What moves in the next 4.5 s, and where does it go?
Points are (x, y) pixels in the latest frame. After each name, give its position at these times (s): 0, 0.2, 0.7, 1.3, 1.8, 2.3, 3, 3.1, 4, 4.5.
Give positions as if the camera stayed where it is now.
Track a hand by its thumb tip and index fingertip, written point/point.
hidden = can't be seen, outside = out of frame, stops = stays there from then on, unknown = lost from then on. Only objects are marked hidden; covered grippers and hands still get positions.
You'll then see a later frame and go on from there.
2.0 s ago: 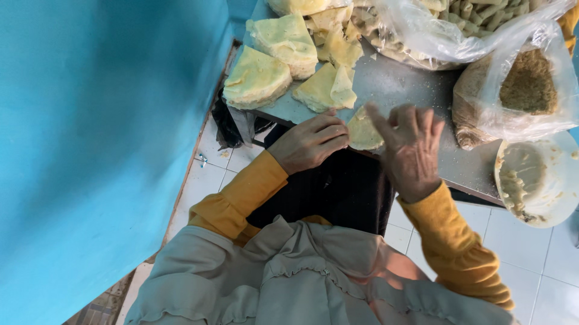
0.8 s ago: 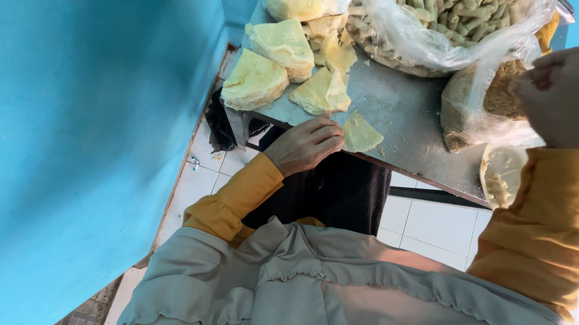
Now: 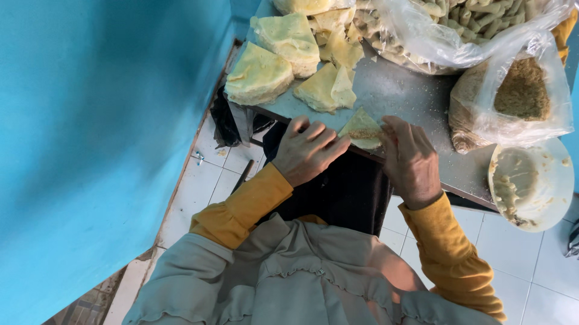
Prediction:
triangular pastry wrapper: (363, 130) (365, 129) (362, 128) (363, 123) (358, 126) (359, 113) (361, 104) (356, 105) hidden hidden
triangular pastry wrapper: (333, 88) (333, 88) (333, 88) (333, 88) (333, 88) (333, 88) hidden hidden (424, 86) (367, 128)
left hand: (340, 142)/(344, 138) (344, 147)/(350, 134) (348, 151)/(355, 138) (354, 133)/(359, 123) (346, 122)/(350, 118) (343, 131)/(344, 120) (351, 114)/(343, 82) (333, 110)/(327, 85) (327, 103)/(329, 86) (348, 151)/(355, 138)
right hand: (387, 134)/(388, 122) (390, 128)/(392, 110) (385, 132)/(385, 103) (370, 129)/(373, 87) (371, 123)/(373, 81) (366, 119)/(372, 90) (370, 119)/(375, 73) (365, 115)/(370, 71) (446, 77)/(451, 45) (393, 138)/(394, 106)

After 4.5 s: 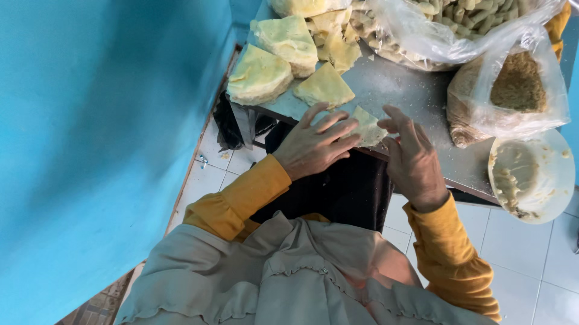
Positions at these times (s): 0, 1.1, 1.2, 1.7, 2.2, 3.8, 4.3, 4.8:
left hand: (349, 152)/(355, 138) (332, 140)/(336, 139) (332, 141)/(336, 138) (336, 144)/(341, 140) (336, 144)/(341, 141) (336, 144)/(340, 141) (341, 144)/(341, 138) (341, 138)/(340, 135)
right hand: (392, 137)/(392, 106) (417, 162)/(414, 147) (392, 142)/(378, 124) (375, 137)/(358, 112) (385, 140)/(360, 116) (505, 70)/(539, 51) (372, 142)/(365, 128) (374, 142)/(373, 129)

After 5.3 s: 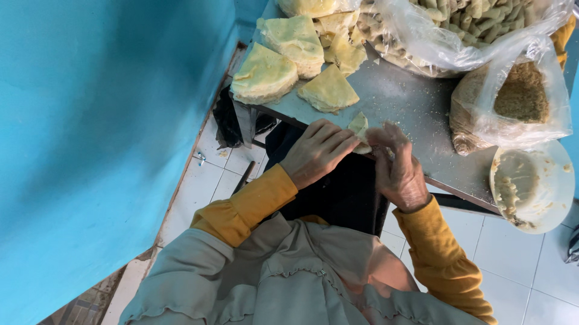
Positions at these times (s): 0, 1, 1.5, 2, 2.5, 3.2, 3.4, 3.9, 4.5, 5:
triangular pastry wrapper: (329, 89) (329, 89) (329, 89) (329, 89) (329, 89) (332, 84) (397, 67) (367, 133) stops
left hand: (343, 148)/(355, 137) (348, 123)/(352, 118) (345, 129)/(348, 120) (350, 143)/(347, 121) (319, 131)/(323, 110) (330, 131)/(335, 106) (329, 130)/(334, 104) (344, 152)/(348, 143) (343, 152)/(348, 141) (349, 151)/(355, 140)
right hand: (377, 149)/(383, 127) (368, 126)/(377, 78) (367, 126)/(378, 82) (367, 133)/(370, 102) (401, 82)/(406, 58) (352, 87)/(355, 62) (435, 65)/(450, 41) (464, 187)/(479, 168) (474, 207)/(479, 203) (384, 134)/(363, 105)

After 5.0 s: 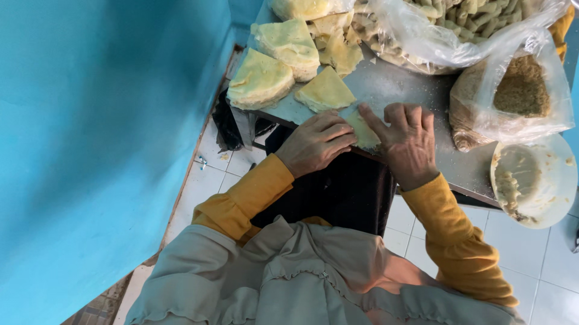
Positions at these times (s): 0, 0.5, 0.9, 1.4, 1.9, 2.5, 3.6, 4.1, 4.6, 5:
triangular pastry wrapper: (364, 130) (362, 130) (363, 129) (362, 128) (363, 128) (362, 128) (362, 120) (359, 114) (359, 111) (360, 108)
left hand: (349, 150)/(354, 139) (350, 150)/(353, 140) (347, 139)/(341, 128) (343, 128)/(339, 115) (341, 129)/(340, 120) (341, 131)/(346, 121) (350, 130)/(357, 120) (347, 134)/(353, 123) (346, 128)/(350, 118) (348, 130)/(352, 115)
right hand: (384, 131)/(361, 104) (382, 125)/(368, 102) (418, 155)/(390, 136) (492, 90)/(500, 83) (456, 88)/(470, 74) (386, 133)/(389, 113) (373, 136)/(373, 100) (368, 133)/(372, 99) (367, 121)/(375, 83) (370, 113)/(376, 76)

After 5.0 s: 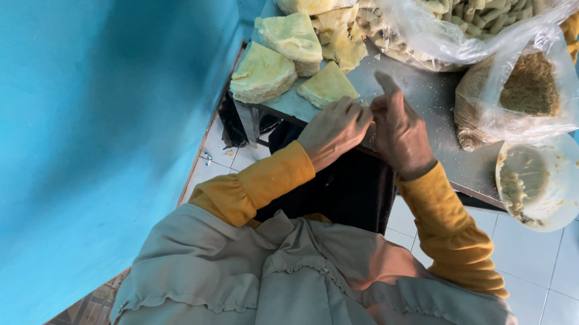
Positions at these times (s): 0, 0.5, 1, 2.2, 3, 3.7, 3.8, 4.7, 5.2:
triangular pastry wrapper: (366, 107) (371, 99) (376, 92) hidden hidden hidden hidden hidden hidden
triangular pastry wrapper: (328, 86) (328, 86) (328, 86) (326, 85) (366, 130) (363, 136) stops
left hand: (355, 129)/(359, 113) (357, 134)/(353, 115) (318, 118)/(319, 103) (323, 118)/(325, 102) (343, 156)/(348, 138) (341, 146)/(345, 140) (342, 145)/(346, 140) (341, 146)/(350, 139) (337, 144)/(347, 140)
right hand: (377, 112)/(384, 74) (378, 136)/(382, 97) (382, 89)/(395, 41) (340, 85)/(346, 44) (386, 149)/(400, 124) (491, 205)/(505, 203) (492, 204)/(498, 205) (382, 141)/(358, 115) (377, 147)/(357, 122)

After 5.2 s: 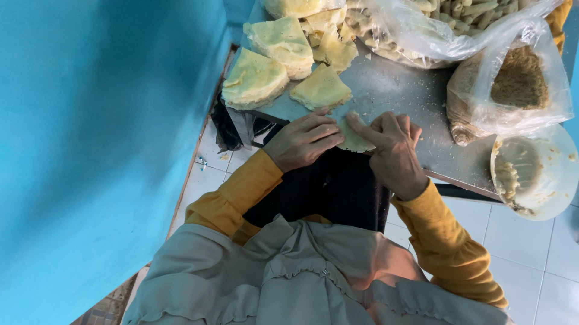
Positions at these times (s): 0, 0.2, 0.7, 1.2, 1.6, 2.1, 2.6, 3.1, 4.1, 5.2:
left hand: (330, 144)/(340, 139) (333, 143)/(341, 139) (331, 145)/(341, 139) (329, 141)/(335, 134) (330, 140)/(334, 134) (337, 141)/(338, 134) (341, 137)/(337, 131) (339, 143)/(348, 129) (348, 125)/(345, 119) (344, 134)/(339, 117)
right hand: (371, 145)/(349, 121) (385, 142)/(362, 123) (371, 137)/(354, 108) (510, 88)/(497, 78) (482, 72)/(504, 51) (356, 132)/(364, 107) (373, 139)/(376, 118) (375, 135)/(384, 111) (362, 125)/(374, 72) (364, 125)/(365, 89)

